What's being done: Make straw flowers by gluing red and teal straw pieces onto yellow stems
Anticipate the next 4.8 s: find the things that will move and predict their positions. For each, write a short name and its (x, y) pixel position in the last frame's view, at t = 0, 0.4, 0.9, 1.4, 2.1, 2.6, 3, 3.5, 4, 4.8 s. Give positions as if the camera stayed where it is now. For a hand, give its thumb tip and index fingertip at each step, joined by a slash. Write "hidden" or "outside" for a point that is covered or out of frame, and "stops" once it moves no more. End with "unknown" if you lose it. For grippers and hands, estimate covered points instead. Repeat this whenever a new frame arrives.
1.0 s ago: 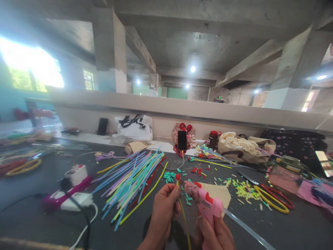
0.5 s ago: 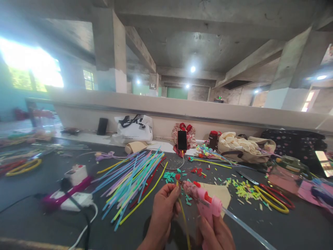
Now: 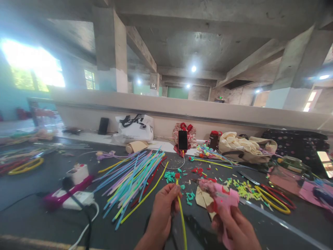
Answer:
yellow straw stem with red tip: (182, 214) (179, 216) (182, 230) (182, 230) (165, 243) (168, 244) (168, 244) (169, 244) (168, 243) (187, 219)
pink hot glue gun: (221, 198) (220, 198) (228, 201) stops
small teal straw piece: hidden hidden hidden (193, 201) (202, 207) (201, 210) (201, 210) (201, 212) (201, 210) (188, 186)
left hand: (180, 185)/(179, 196) (183, 190)/(181, 195) (193, 201)/(190, 209) (193, 200)/(191, 210) (197, 215)/(198, 224) (197, 217)/(198, 224) (197, 218)/(198, 225) (199, 217)/(199, 225) (199, 214)/(199, 223) (190, 198)/(188, 202)
right hand: (219, 204)/(215, 212) (218, 199)/(225, 213) (210, 208)/(207, 209) (199, 203)/(197, 208) (207, 202)/(208, 207) (206, 204)/(207, 210) (206, 205)/(206, 210) (206, 205)/(207, 211) (206, 205)/(206, 211) (198, 199)/(193, 192)

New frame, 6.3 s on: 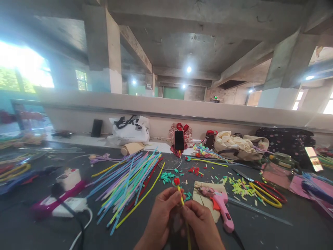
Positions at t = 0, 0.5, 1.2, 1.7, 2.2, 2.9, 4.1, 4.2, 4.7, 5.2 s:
yellow straw stem with red tip: (184, 208) (189, 227) (191, 229) (185, 224) (179, 234) (178, 236) (190, 233) stops
left hand: (181, 193)/(181, 194) (190, 201)/(191, 205) (190, 200)/(190, 206) (181, 192)/(181, 195) (182, 193)/(182, 196) (181, 191)/(182, 195) (186, 196)/(184, 202) (186, 196)/(184, 202) (186, 196)/(184, 200) (187, 197)/(184, 205)
right hand: (180, 207)/(179, 219) (181, 207)/(181, 221) (183, 209)/(183, 226) unknown

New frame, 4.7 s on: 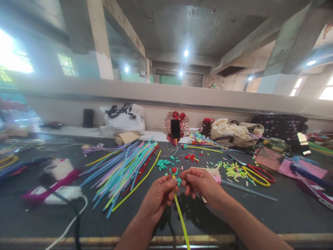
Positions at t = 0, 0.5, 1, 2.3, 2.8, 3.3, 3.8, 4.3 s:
yellow straw stem with red tip: (180, 212) (181, 213) (182, 209) (185, 208) (184, 209) (181, 211) stops
right hand: (184, 176)/(181, 180) (184, 184)/(181, 183) (184, 181)/(185, 179) (185, 179)/(187, 184) (181, 177)/(182, 182) (180, 182)/(180, 184) (218, 192)/(224, 201) (223, 186)/(223, 193)

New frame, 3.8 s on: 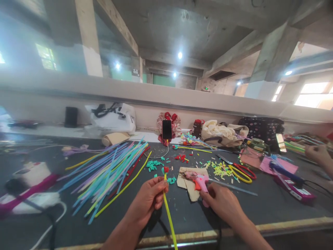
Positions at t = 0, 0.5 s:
right hand: (205, 191)/(211, 199) (210, 185)/(210, 191)

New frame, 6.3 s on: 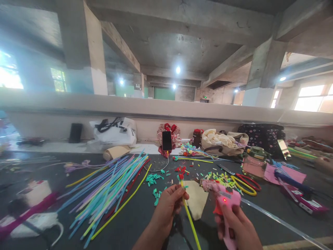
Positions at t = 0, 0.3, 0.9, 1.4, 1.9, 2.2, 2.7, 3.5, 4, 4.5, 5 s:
yellow straw stem with red tip: (189, 215) (189, 216) (187, 227) (186, 226) (178, 227) (178, 225) (178, 222) (178, 222) (179, 220) (186, 214) (185, 213)
pink hot glue gun: hidden (209, 196) (202, 201) stops
small teal straw piece: hidden hidden (192, 195) (190, 195) (195, 186) (190, 187) (189, 187) (189, 187) (188, 185) (188, 182) (188, 182)
left hand: (186, 188)/(185, 195) (186, 189)/(185, 195) (190, 196)/(189, 205) (190, 196)/(189, 205) (189, 199)/(189, 206) (187, 197)/(189, 204) (187, 197)/(189, 203) (187, 197)/(188, 204) (188, 194)/(188, 200) (189, 190)/(186, 196) (190, 191)/(188, 199)

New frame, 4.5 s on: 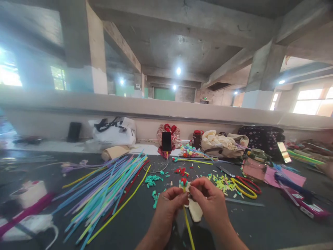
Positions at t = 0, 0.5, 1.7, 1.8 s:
yellow straw stem with red tip: (186, 218) (186, 217) (175, 212) (166, 212)
small teal straw piece: (188, 185) (189, 184) (179, 182) (173, 180)
left hand: (189, 193)/(187, 199) (190, 194)/(189, 202) (176, 190)/(177, 199) (170, 190)/(172, 199)
right hand: (191, 188)/(191, 190) (191, 189)/(189, 192) (199, 199)/(195, 207) (195, 204)/(193, 213)

